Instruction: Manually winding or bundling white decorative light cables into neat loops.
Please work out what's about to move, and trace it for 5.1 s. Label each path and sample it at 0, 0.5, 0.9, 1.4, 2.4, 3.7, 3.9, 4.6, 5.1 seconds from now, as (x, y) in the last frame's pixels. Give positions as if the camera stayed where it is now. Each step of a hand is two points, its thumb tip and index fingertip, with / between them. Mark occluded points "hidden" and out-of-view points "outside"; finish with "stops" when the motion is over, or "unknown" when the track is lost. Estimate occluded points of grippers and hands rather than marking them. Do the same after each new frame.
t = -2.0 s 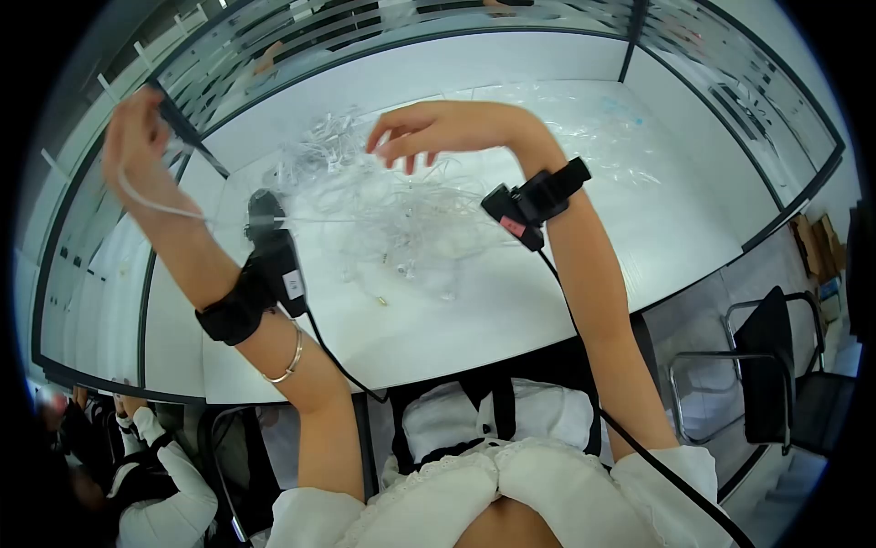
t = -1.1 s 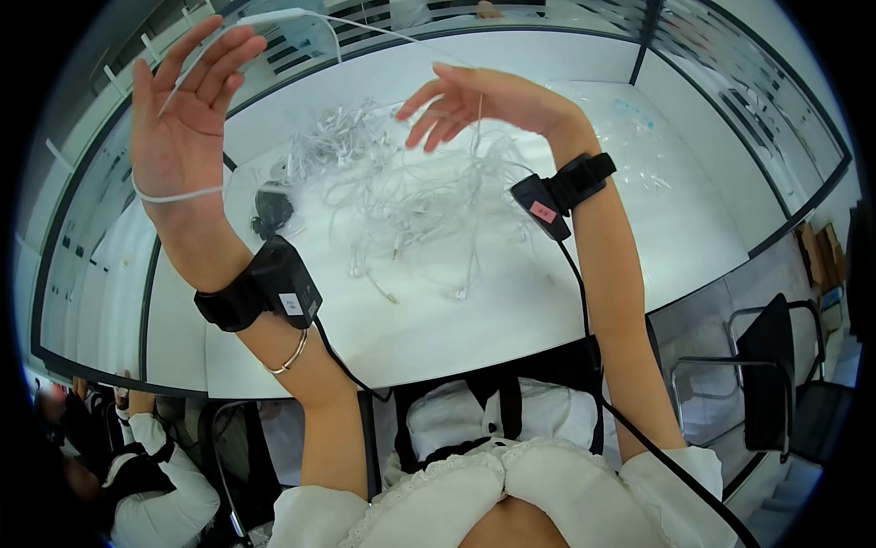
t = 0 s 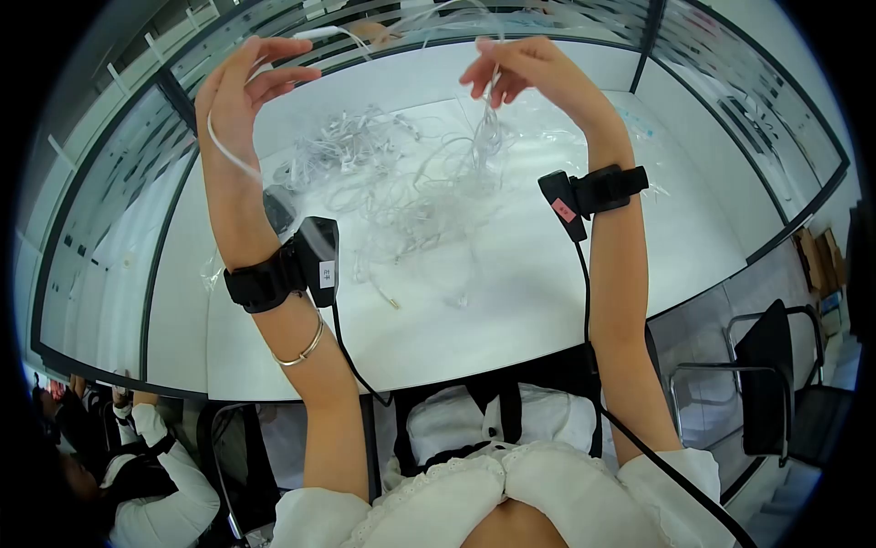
white earphone cable: (328, 32) (269, 14) (232, 73) (205, 137) (355, 130) (375, 105) (381, 99) (407, 61) (449, 39)
loose tangle of white cables: (482, 148) (499, 189) stops
left hand: (249, 42)/(293, 47) (191, 74)/(227, 51) (160, 102)/(182, 81) (91, 204)/(97, 196) (251, 184)/(264, 149) (354, 100)/(351, 120) (364, 95)/(362, 113) (398, 77)/(391, 103) (366, 66)/(342, 105)
right hand: (483, 43)/(473, 84) outside/(493, 35) (573, 7)/(555, 40) (466, 99)/(474, 119) (440, 99)/(446, 97) (409, 121)/(404, 153) (400, 108)/(394, 149) (446, 43)/(450, 75) (610, 8)/(623, 39)

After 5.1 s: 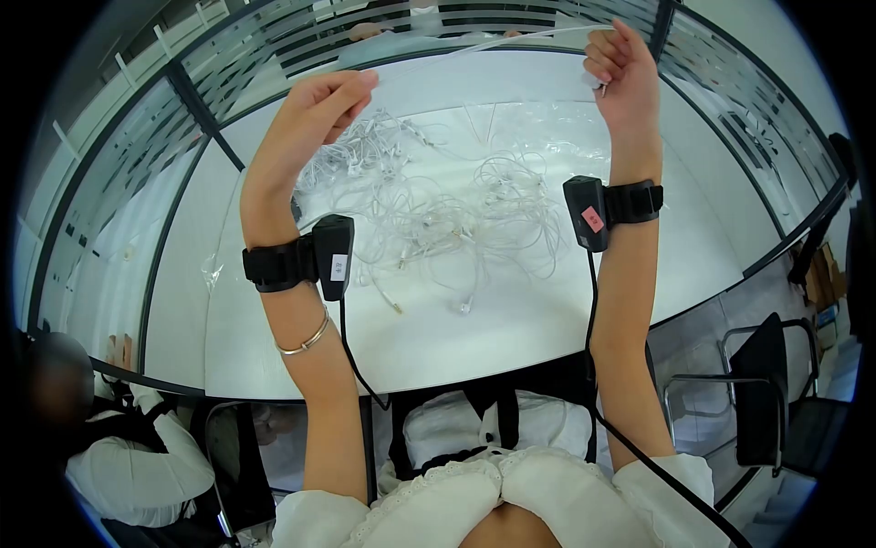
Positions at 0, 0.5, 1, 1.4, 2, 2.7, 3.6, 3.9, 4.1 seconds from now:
white earphone cable: (458, 51) (506, 53) (461, 38) (393, 120) (437, 106) (443, 118) (398, 66) (427, 54) (465, 56)
left hand: (378, 73)/(353, 110) (362, 91)/(362, 107) (290, 90)/(274, 123) (253, 82)/(255, 96) (420, 78)/(432, 90) (415, 83)/(442, 81) (358, 57)/(374, 64) (409, 58)/(425, 75) (456, 71)/(463, 97)
right hand: (615, 24)/(627, 55) (726, 91)/(723, 111) (676, 51)/(669, 70) (497, 63)/(505, 92) (458, 52)/(444, 80) (437, 79)/(440, 113) (410, 82)/(410, 100) (424, 64)/(399, 88) (467, 23)/(429, 44)

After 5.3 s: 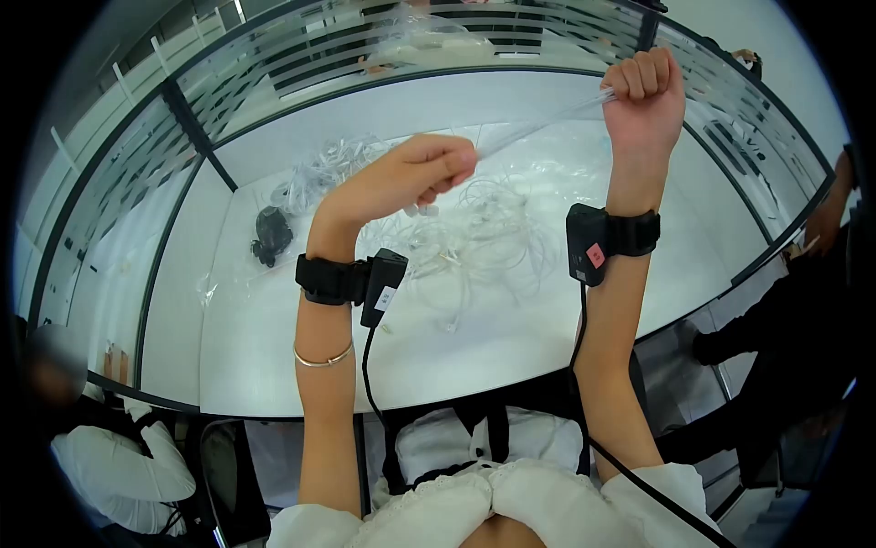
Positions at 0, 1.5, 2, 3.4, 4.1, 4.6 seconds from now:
white earphone cable: (534, 125) (429, 137) (412, 118) (424, 64) (406, 93) (371, 115)
left hand: (476, 154)/(444, 182) (422, 116)/(404, 152) (347, 103)/(332, 144) (398, 101)/(399, 126) (410, 113)/(425, 135) (368, 96)/(391, 121)
right hand: (662, 52)/(661, 88) (422, 144)/(405, 111) (463, 118)/(465, 158) (505, 39)/(506, 78) (426, 108)/(435, 129) (402, 145)/(424, 164)

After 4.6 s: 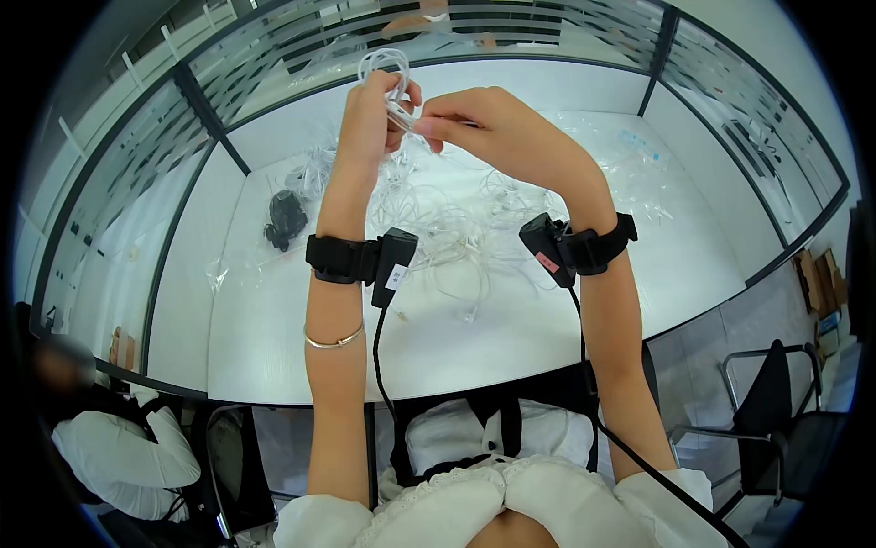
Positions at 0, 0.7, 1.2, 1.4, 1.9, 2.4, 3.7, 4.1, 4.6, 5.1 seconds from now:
white earphone cable: (391, 93) (427, 83) (501, 118) (488, 98) (389, 69) (395, 65) (420, 83) (416, 76) (427, 88) (423, 91)
left hand: (388, 74)/(412, 101) (419, 68)/(450, 79) (512, 133)/(528, 137) (500, 111)/(509, 126) (417, 77)/(423, 89) (412, 70)/(429, 82) (436, 88)/(431, 109) (425, 82)/(414, 86) (431, 95)/(414, 83) (425, 100)/(414, 79)
right hand: (425, 123)/(447, 145) (491, 71)/(497, 102) (495, 54)/(491, 49) (488, 46)/(490, 35) (444, 90)/(421, 85) (431, 86)/(419, 73) (432, 102)/(447, 101) (423, 101)/(440, 104) (440, 111)/(451, 105) (433, 109)/(438, 103)

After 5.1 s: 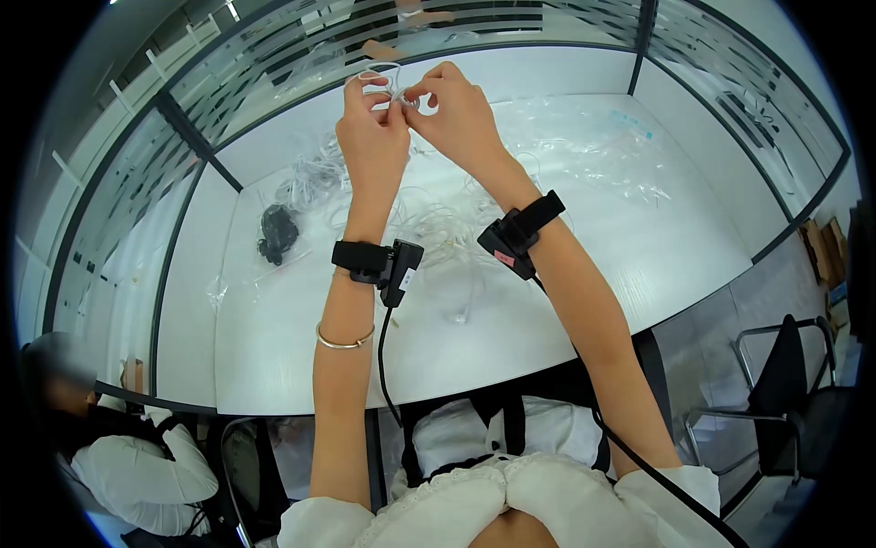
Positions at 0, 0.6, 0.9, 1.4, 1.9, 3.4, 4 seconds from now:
white earphone cable: (393, 93) (400, 103) (399, 113) (402, 123) (405, 127) (414, 120) (419, 121)
left hand: (396, 103)/(382, 82) (399, 111)/(394, 94) (390, 114)/(387, 103) (388, 120)/(385, 112) (393, 129)/(392, 118) (402, 104)/(411, 117) (414, 109)/(424, 102)
right hand: (406, 110)/(411, 104) (405, 122)/(419, 120) (403, 125)/(413, 118) (408, 138)/(411, 124) (411, 144)/(420, 137) (422, 115)/(427, 115) (432, 108)/(435, 115)

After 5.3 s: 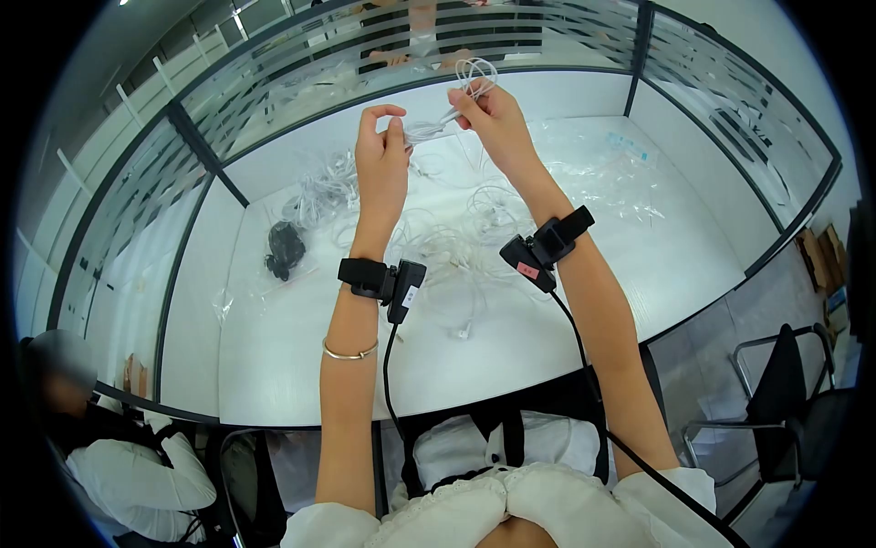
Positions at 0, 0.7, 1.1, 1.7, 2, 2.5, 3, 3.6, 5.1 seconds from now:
white earphone cable: (434, 126) (452, 124) (458, 149) (410, 137) (431, 147) (445, 137) (460, 135) (446, 133) hidden
left hand: (399, 118)/(404, 114) (406, 133)/(408, 128) (439, 124)/(452, 134) (411, 146)/(396, 134) (433, 155)/(420, 141) (447, 149)/(436, 128) (444, 142)/(436, 131) (450, 127)/(452, 125) (282, 146)/(274, 145)
right hand: (451, 94)/(456, 104) (493, 81)/(497, 94) (465, 98)/(469, 106) (471, 170)/(443, 124) (458, 124)/(445, 135) (454, 123)/(456, 149) (472, 105)/(490, 129) (457, 109)/(457, 137) (518, 198)/(511, 185)

